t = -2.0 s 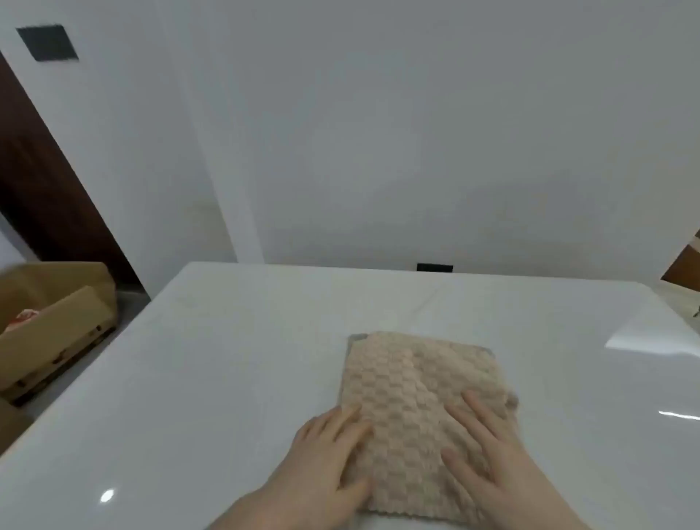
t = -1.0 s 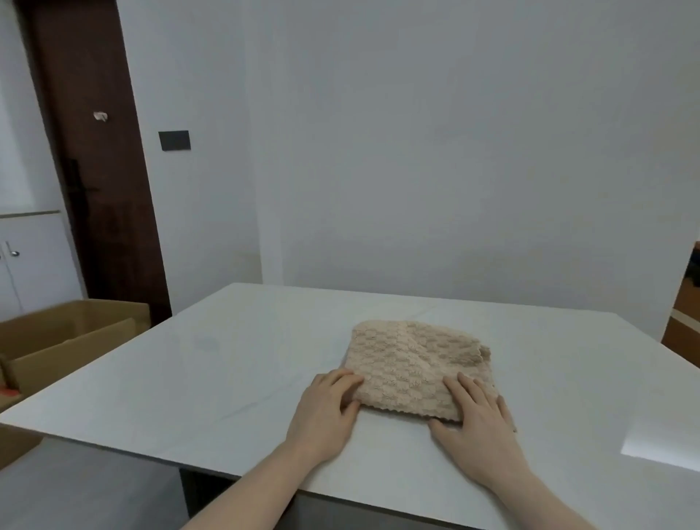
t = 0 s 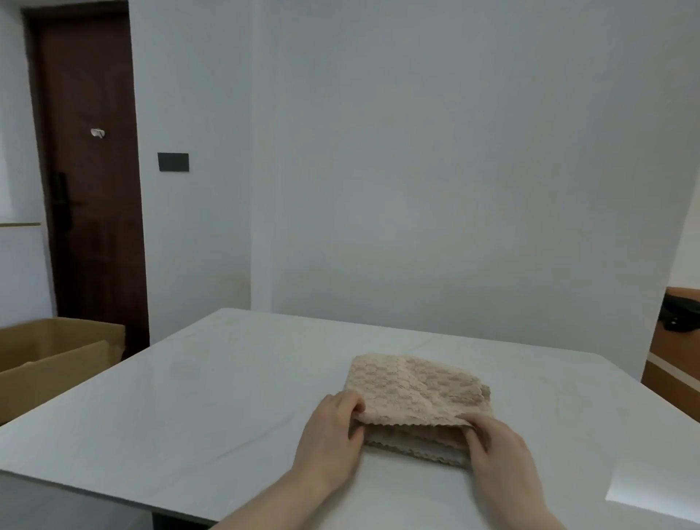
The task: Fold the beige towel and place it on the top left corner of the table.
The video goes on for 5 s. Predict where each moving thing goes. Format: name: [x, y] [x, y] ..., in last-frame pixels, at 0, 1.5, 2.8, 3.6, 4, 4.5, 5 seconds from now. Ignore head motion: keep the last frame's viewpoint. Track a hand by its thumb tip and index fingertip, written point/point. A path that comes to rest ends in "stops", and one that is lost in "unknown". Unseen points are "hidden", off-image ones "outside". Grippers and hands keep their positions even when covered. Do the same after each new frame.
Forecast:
beige textured towel: [416, 390] [307, 462] [307, 443] [300, 468] [314, 477] [311, 467] [320, 478]
left hand: [357, 426]/[363, 416] [238, 375]/[237, 388] [246, 366]/[248, 367] [206, 476]/[203, 481] [271, 464]/[275, 462] [319, 494]/[314, 498] [341, 488]/[330, 431]
right hand: [466, 435]/[454, 421] [368, 381]/[367, 390] [378, 382]/[369, 387] [376, 520]/[366, 523] [359, 471]/[362, 482] [360, 476]/[355, 437] [364, 476]/[367, 427]

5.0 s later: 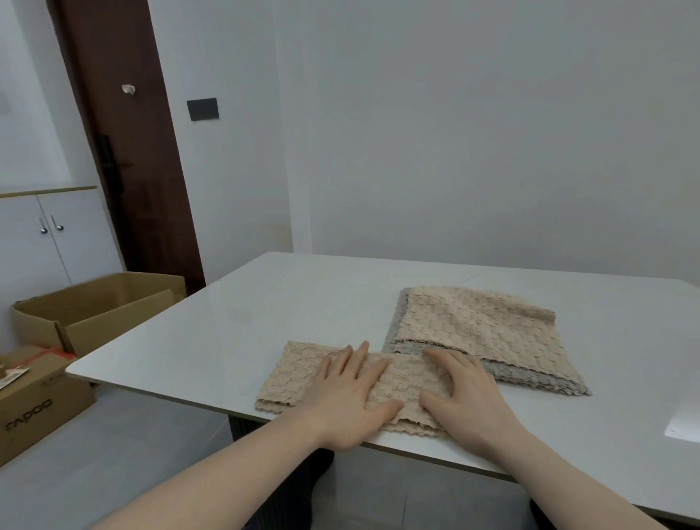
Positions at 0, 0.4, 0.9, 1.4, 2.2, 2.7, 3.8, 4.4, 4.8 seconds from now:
beige textured towel: [377, 388] [377, 388] [359, 388] [368, 374] [322, 373] [316, 373] [326, 375] stops
left hand: [400, 398]/[386, 350] [383, 363]/[363, 323] [288, 348]/[278, 340] [283, 348]/[282, 343] [286, 342]/[287, 352] [303, 353]/[294, 360] [299, 372]/[311, 326] [302, 374]/[321, 341] [299, 378]/[318, 340]
right hand: [424, 389]/[423, 347] [422, 374]/[439, 356] [423, 382]/[442, 381] [415, 333]/[434, 310] [355, 331]/[344, 319] [337, 380]/[338, 356] [337, 387]/[358, 346] [336, 383]/[357, 338] [332, 391]/[355, 356]

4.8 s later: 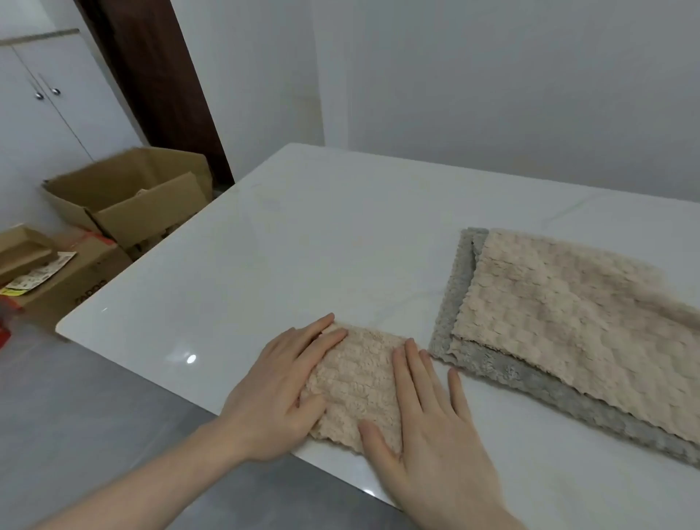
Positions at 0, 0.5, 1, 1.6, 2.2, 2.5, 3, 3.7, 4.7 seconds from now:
beige textured towel: [355, 385] [359, 375] [356, 382] [238, 269] [154, 200] [161, 188] [193, 181] [235, 154] [297, 152]
left hand: [318, 395]/[344, 333] [323, 391]/[279, 354] [333, 378]/[314, 383] [185, 243]/[189, 269] [93, 186]/[110, 186] [115, 176]/[127, 175] [167, 175]/[177, 171] [210, 152]/[214, 145] [263, 146]/[283, 143]
right hand: [360, 422]/[395, 357] [387, 422]/[431, 376] [392, 369]/[397, 377] [275, 262]/[275, 269] [170, 179]/[181, 184] [171, 162]/[180, 166] [188, 157]/[207, 161] [231, 122]/[251, 127] [290, 145]/[314, 148]

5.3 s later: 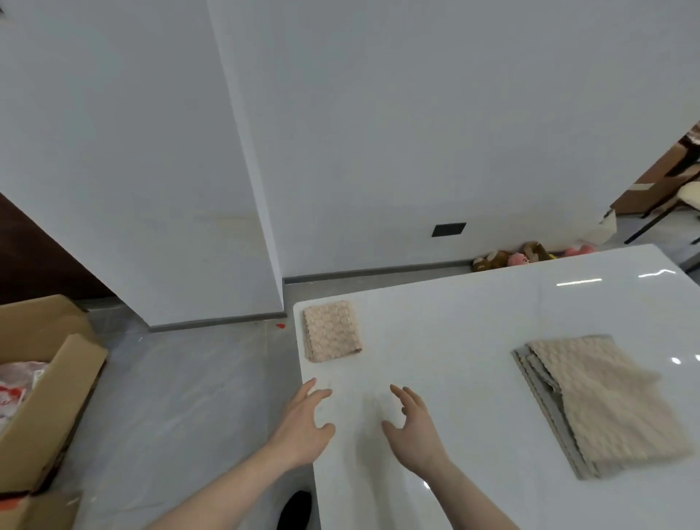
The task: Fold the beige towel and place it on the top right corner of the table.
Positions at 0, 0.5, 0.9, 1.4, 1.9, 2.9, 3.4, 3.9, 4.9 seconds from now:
beige textured towel: [607, 399] [607, 399] [607, 399] [607, 399] [607, 399] [607, 399] [607, 399] [606, 397] [661, 407]
left hand: [330, 422]/[328, 387] outside/[387, 510] outside outside outside [660, 481]/[628, 439] [638, 479]/[621, 444] [642, 485]/[622, 460] [681, 475]/[686, 471]
right hand: [387, 424]/[392, 387] outside/[485, 511] outside outside outside outside/[673, 440] [679, 471]/[662, 437] [688, 465]/[671, 442] outside

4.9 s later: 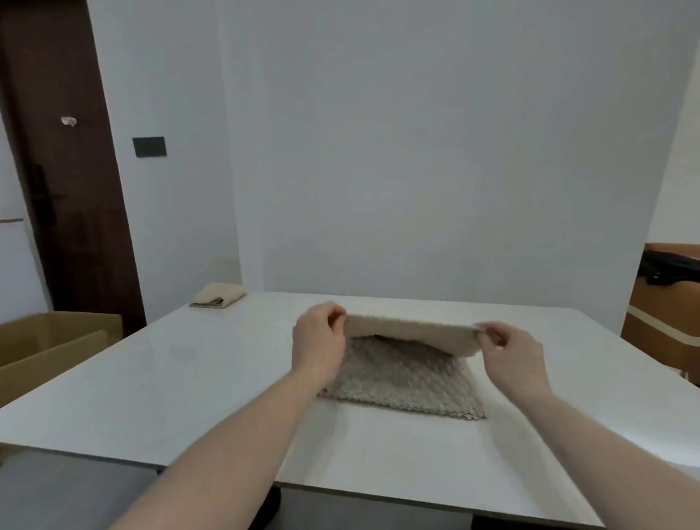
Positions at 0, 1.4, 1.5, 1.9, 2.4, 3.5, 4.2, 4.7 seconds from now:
beige textured towel: [411, 332] [416, 409] [414, 395] [417, 407] [418, 416] [417, 427] stops
left hand: [340, 317]/[347, 317] [348, 311]/[346, 321] [349, 310]/[349, 318] [350, 325]/[353, 336] [345, 398]/[347, 415] [404, 408]/[405, 377] [395, 412]/[376, 373] [352, 404]/[335, 370]
right hand: [480, 335]/[470, 331] [477, 327]/[475, 336] [481, 326]/[477, 330] [495, 355]/[483, 353] [511, 440]/[502, 442] [454, 407]/[449, 377] [442, 421]/[453, 381] [464, 395]/[479, 374]

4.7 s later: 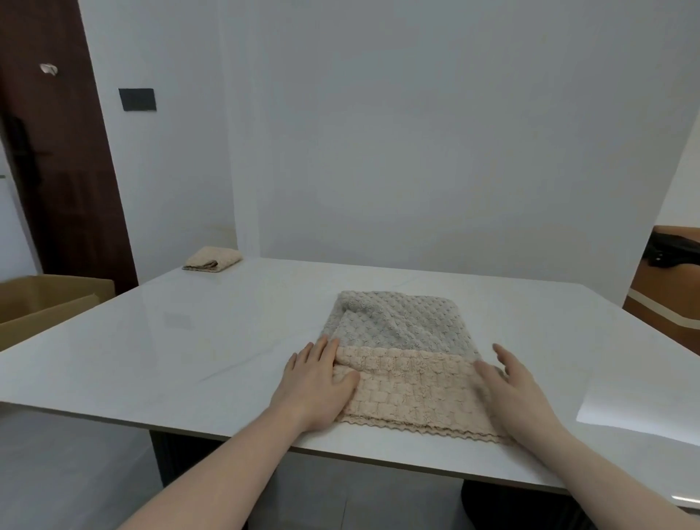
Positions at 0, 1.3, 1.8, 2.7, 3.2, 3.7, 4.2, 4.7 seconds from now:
beige textured towel: [413, 392] [383, 389] [372, 386] [373, 381] [373, 381] [369, 378] [373, 378] [389, 347]
left hand: [354, 367]/[337, 333] [334, 358]/[338, 337] [351, 356]/[343, 373] [366, 379]/[356, 337] [363, 371]/[331, 337] [350, 366]/[335, 352] [348, 368]/[338, 368] [361, 331]/[358, 342]
right hand: [474, 360]/[490, 341] [382, 331]/[386, 325] [384, 342]/[376, 330] [389, 385]/[393, 346] [389, 383]/[401, 346] [390, 381]/[404, 341] [392, 377]/[403, 340] [428, 342]/[426, 315]

